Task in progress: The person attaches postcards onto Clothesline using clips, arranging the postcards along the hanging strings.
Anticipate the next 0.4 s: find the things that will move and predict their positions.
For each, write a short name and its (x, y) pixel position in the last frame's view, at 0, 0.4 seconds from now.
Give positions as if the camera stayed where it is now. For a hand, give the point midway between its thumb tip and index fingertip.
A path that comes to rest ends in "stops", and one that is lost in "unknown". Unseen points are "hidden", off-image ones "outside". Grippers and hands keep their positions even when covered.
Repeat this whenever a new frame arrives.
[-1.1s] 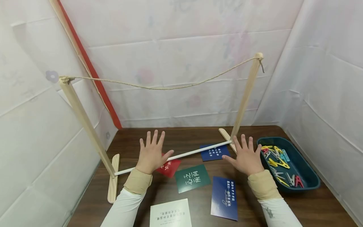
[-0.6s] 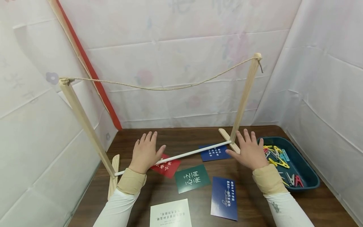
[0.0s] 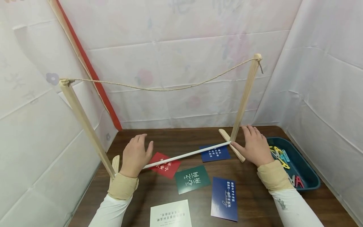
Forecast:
left hand: (143, 140) (134, 139)

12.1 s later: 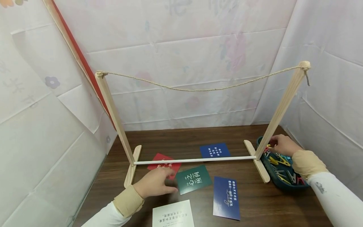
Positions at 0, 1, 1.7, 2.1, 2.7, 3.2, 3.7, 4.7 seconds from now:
white postcard: (173, 215) (175, 215) (177, 215) (177, 214) (177, 213) (174, 205) (174, 201) (177, 190)
left hand: (171, 184) (175, 212) (174, 215) (174, 217) (173, 216) (171, 201) (169, 196) (171, 190)
right hand: (266, 148) (267, 159) (267, 159) (267, 159) (268, 158) (268, 156) (269, 153) (270, 145)

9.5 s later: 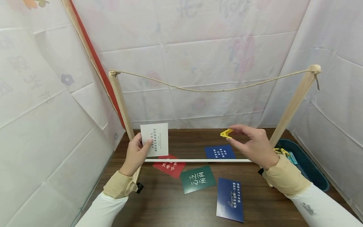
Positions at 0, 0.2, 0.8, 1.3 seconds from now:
white postcard: (155, 139) (153, 139) (150, 136) (148, 135)
yellow clothespin: (226, 134) (222, 133) (208, 131) (199, 129)
left hand: (147, 138) (145, 136) (142, 134) (140, 132)
right hand: (225, 135) (220, 135) (206, 132) (196, 130)

